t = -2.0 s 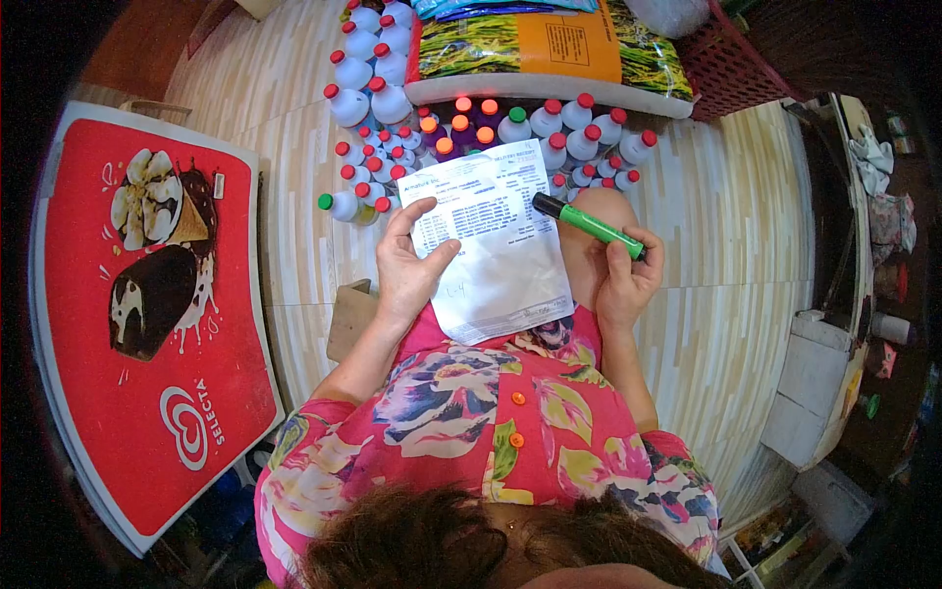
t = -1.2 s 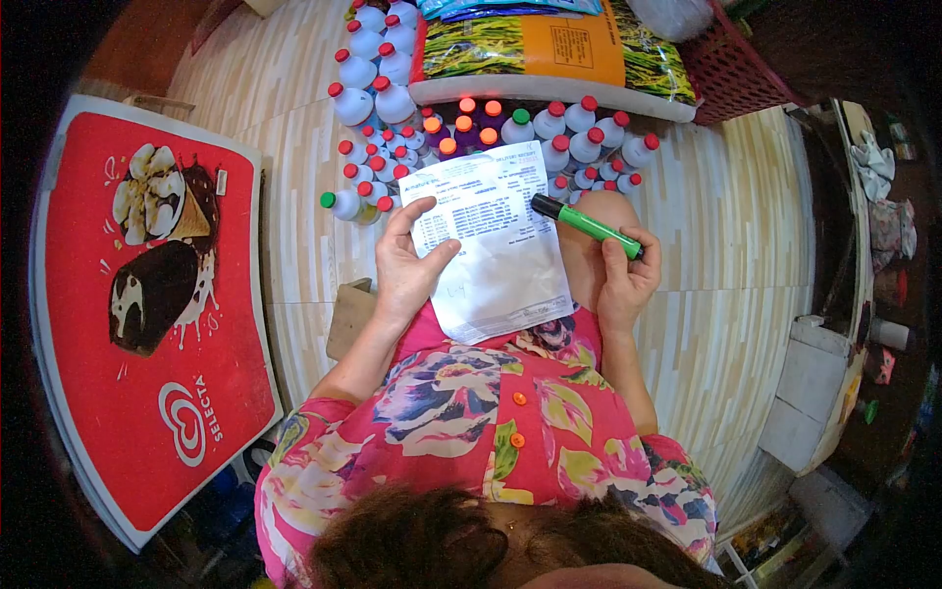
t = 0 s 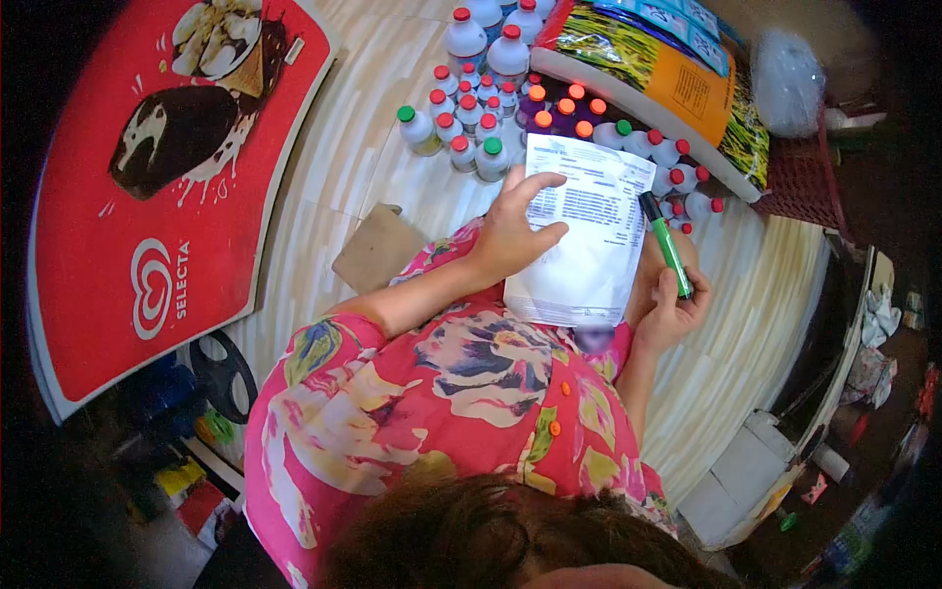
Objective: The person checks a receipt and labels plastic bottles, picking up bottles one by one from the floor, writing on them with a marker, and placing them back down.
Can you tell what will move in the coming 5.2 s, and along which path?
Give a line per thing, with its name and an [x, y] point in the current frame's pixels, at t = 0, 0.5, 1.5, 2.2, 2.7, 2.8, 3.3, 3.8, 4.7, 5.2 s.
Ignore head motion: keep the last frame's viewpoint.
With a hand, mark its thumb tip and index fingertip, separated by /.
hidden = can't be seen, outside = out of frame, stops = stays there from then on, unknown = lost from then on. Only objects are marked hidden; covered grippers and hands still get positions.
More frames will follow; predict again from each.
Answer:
white paper receipt: [580, 233] [583, 237] [623, 263] [623, 263] [613, 263] [614, 262] [604, 257] stops
green marker: [667, 247] [677, 260] [693, 338] [801, 385] [696, 297] [692, 295] [687, 286] [715, 300] [682, 296] [681, 294]
black marker cap: [649, 208] [658, 222] [644, 308] [524, 177] [482, 139] [479, 144] [403, 175] [558, 224] [568, 230] [567, 229]
small white bottle with red cap: [462, 153] [462, 153] [462, 153] [462, 153] [467, 154] [465, 153] [560, 187] [625, 261] [616, 251] [611, 253]
left hand: [559, 226]/[561, 182] [558, 229]/[567, 183] [628, 332]/[646, 300] [466, 227]/[461, 243] [471, 146]/[473, 137] [465, 151]/[469, 141] [489, 203]/[439, 183] [596, 259]/[598, 225] [589, 263]/[592, 228] [587, 259]/[584, 225]
right hand: [668, 271]/[684, 270] [688, 286]/[699, 283] [709, 361]/[720, 339] [801, 356]/[794, 377] [675, 273]/[696, 262] [670, 272]/[689, 262] [666, 265]/[677, 248] [681, 283]/[694, 256] [630, 264]/[647, 265] [628, 263]/[647, 265]

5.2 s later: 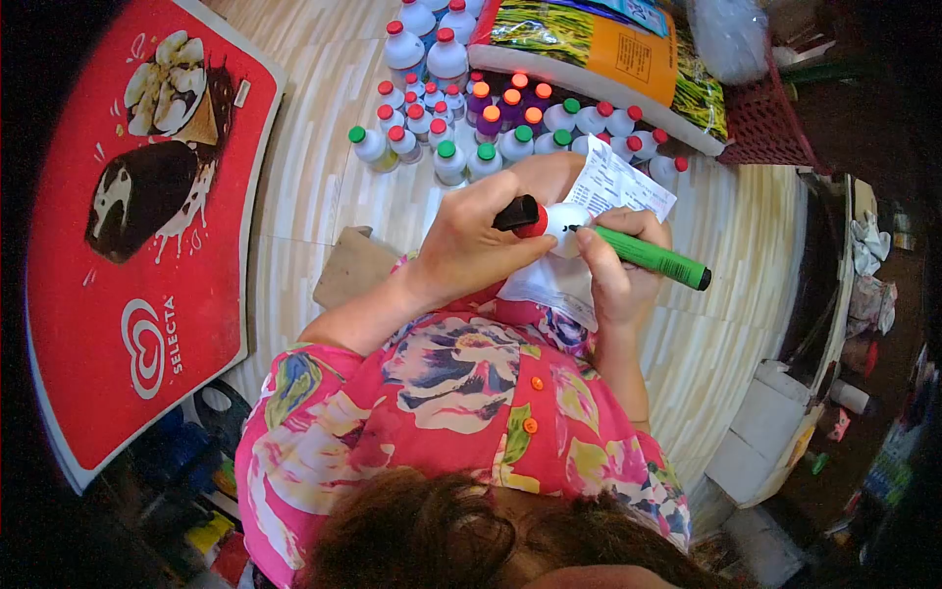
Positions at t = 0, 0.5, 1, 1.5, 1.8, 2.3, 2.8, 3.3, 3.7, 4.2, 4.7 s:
green marker: [645, 255] [660, 249] [656, 225] [635, 220] [633, 220] [629, 224] [727, 258] [727, 260] [724, 256] [664, 225] [640, 225]
black marker cap: [515, 214] [514, 214] [317, 148] [403, 150] [408, 130] [384, 128] [457, 179] [466, 180] [470, 177] [479, 191] [487, 201]
small white bottle with red cap: [561, 227] [559, 231] [365, 172] [410, 167] [422, 166] stops
small white bottle with red cap: [403, 143] [403, 143] [403, 143] [403, 143] [403, 147] [402, 128] [576, 185] [577, 197] [577, 197] [554, 195] [551, 195]
left hand: [542, 239]/[531, 206] [540, 239]/[529, 207] [348, 169]/[332, 154] [408, 160]/[401, 152] [411, 140]/[401, 128] [393, 135]/[384, 125] [522, 194]/[482, 183] [522, 196]/[489, 185] [526, 200]/[493, 185] [535, 210]/[507, 191] [534, 218]/[506, 194]
right hand: [583, 234]/[603, 232] [608, 238]/[623, 233] [646, 228]/[643, 206] [618, 222]/[616, 206] [610, 223]/[615, 205] [600, 227]/[606, 203] [711, 247]/[719, 230] [710, 242]/[718, 231] [702, 233]/[715, 224] [613, 210]/[627, 199] [576, 206]/[596, 203]

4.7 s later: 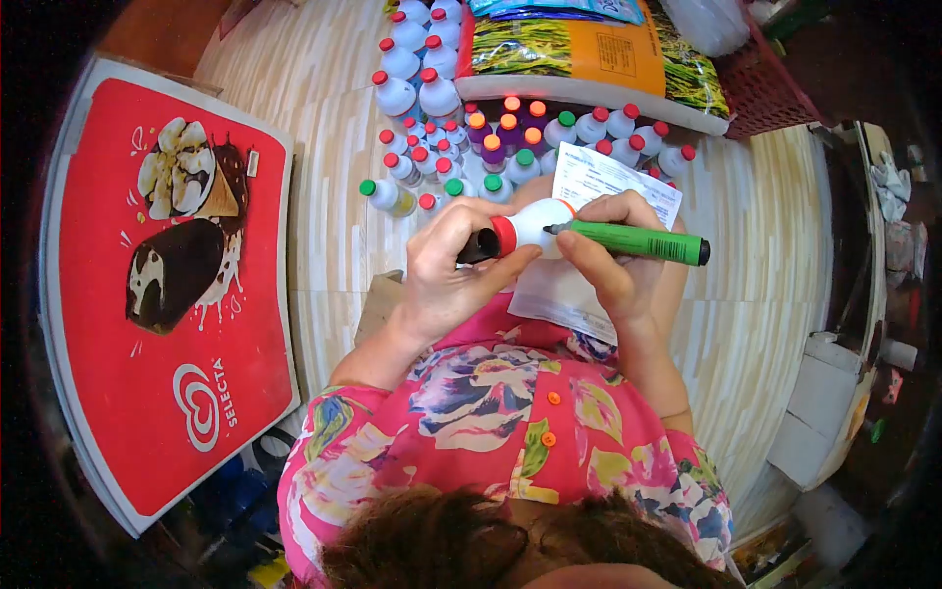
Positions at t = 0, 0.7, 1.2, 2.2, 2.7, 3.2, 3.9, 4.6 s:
green marker: [630, 240] [636, 242] [661, 217] [593, 204] [588, 209] [632, 203] [646, 249] [642, 249]
black marker cap: [478, 246] [481, 246] [472, 242] [420, 170] [397, 175] [342, 190] [510, 255] [512, 251]
small white bottle with red cap: [537, 228] [535, 228] [535, 227] [414, 192] hidden hidden [422, 187] [422, 187]
small white bottle with red cap: [449, 171] [449, 171] [449, 171] [449, 171] [450, 168] [434, 147] [557, 231] [552, 232]
left hand: [528, 252]/[493, 237] [530, 249]/[498, 232] [518, 244]/[488, 222] [421, 181]/[417, 171] [453, 162]/[450, 153] [396, 181]/[368, 163] [543, 254]/[518, 247] [545, 257]/[515, 244]
right hand: [562, 235]/[583, 227] [569, 232]/[591, 225] [629, 220]/[634, 207] [552, 208]/[563, 186] [547, 209]/[559, 186] [588, 208]/[597, 181] [581, 241]/[604, 232] [580, 239]/[598, 233]

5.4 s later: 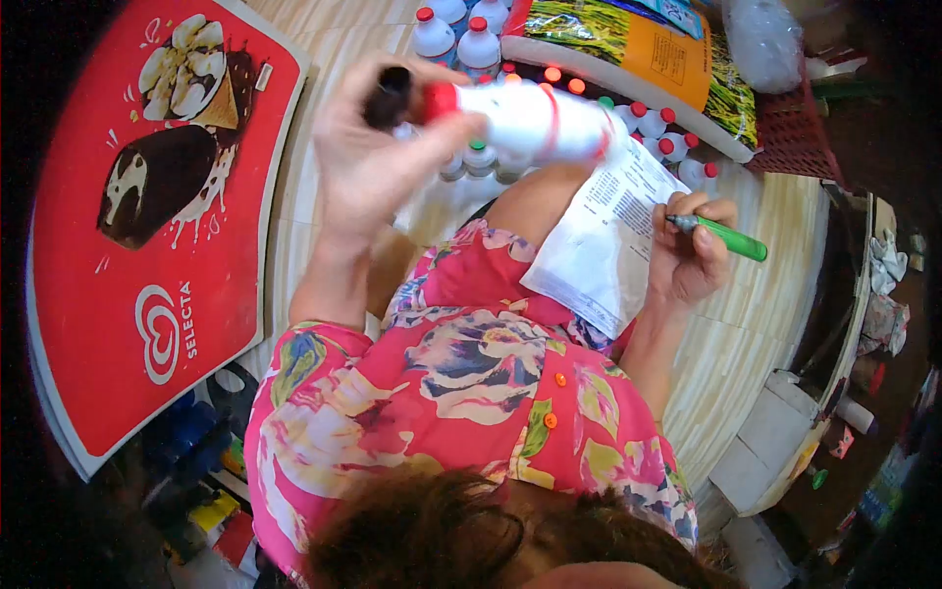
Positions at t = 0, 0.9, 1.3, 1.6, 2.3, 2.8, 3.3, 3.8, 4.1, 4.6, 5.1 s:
green marker: [718, 236] [638, 200] [636, 201] [638, 204] [728, 257] [692, 251] [696, 253] [695, 249] [718, 237] [637, 208] [628, 209]
black marker cap: [389, 97] [457, 90] [468, 90] [455, 91] [559, 216] [563, 227] [568, 223] [570, 221] [554, 208] [406, 70] [465, 96]
small white bottle with red cap: [527, 122] [479, 115] stops
small white bottle with red cap: [447, 107] [447, 107] [449, 110] [449, 109] [631, 209] [626, 210] [632, 213] [632, 213] [627, 209] [432, 83] [450, 109]
left hand: [475, 115]/[450, 82] [485, 113]/[485, 101] [465, 98]/[461, 89] [452, 99]/[451, 87] [597, 222]/[579, 205] [594, 236]/[573, 218] [598, 236]/[582, 215] [596, 234]/[577, 211] [588, 222]/[566, 202] [420, 79]/[408, 71] [457, 106]/[457, 96]
right hand: [704, 236]/[706, 214] [604, 200]/[614, 186] [597, 201]/[608, 188] [597, 202]/[610, 189] [685, 245]/[697, 219] [640, 228]/[659, 224] [641, 227]/[660, 227] [648, 225]/[662, 224] [698, 231]/[702, 214] [605, 187]/[604, 164] [586, 193]/[593, 173]

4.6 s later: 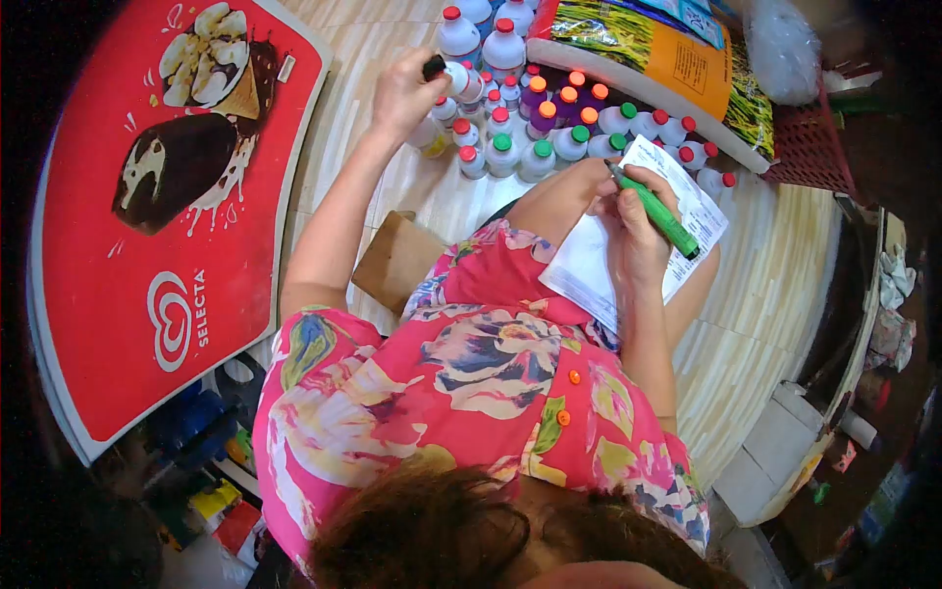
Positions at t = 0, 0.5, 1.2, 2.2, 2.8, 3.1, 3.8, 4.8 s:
green marker: [656, 214] [648, 214] [660, 221] [719, 256] [712, 257] [712, 260] [694, 217] [675, 212]
black marker cap: [433, 68] [487, 96] [448, 54] [593, 223] [593, 218] [597, 218] [372, 47] [456, 93]
small white bottle with red cap: [461, 82] [474, 110] stops
small white bottle with red cap: [445, 80] [445, 80] [449, 75] [659, 221] [650, 214] [652, 213] [460, 53] [441, 91]
left hand: [446, 77]/[434, 69] [479, 106]/[479, 96] [451, 62]/[446, 54] [619, 235]/[602, 218] [616, 229]/[602, 212] [621, 229]/[603, 212] [412, 51]/[397, 54] [452, 105]/[449, 93]
right hand: [626, 191]/[625, 170] [607, 197]/[614, 177] [617, 209]/[623, 187] [669, 232]/[688, 229] [660, 229]/[680, 230] [660, 232]/[681, 233] [676, 221]/[677, 204] [638, 206]/[650, 193]

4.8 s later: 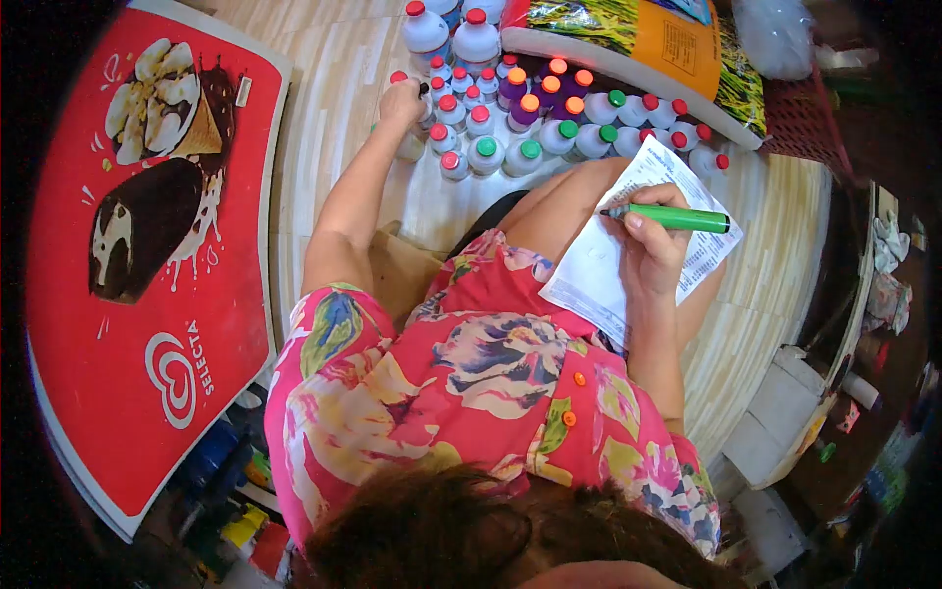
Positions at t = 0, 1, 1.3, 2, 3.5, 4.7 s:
green marker: [670, 218] [722, 276] [713, 276] [715, 281] [695, 280] [707, 275]
black marker cap: [422, 90] [593, 245] [598, 247] [601, 248] [417, 101] [341, 124]
small white bottle with red cap: [419, 113] [634, 238] [635, 237] [635, 240] [411, 118] [450, 136]
left hand: [420, 103]/[416, 91] [625, 253]/[613, 243] [628, 255]/[611, 247] [624, 257]/[608, 247] [412, 112]/[412, 100] [367, 127]/[345, 115]
right hand: [631, 215]/[642, 198] [681, 261]/[697, 250] [667, 257]/[686, 250] [670, 261]/[686, 261] [662, 278]/[674, 263] [677, 271]/[685, 257]

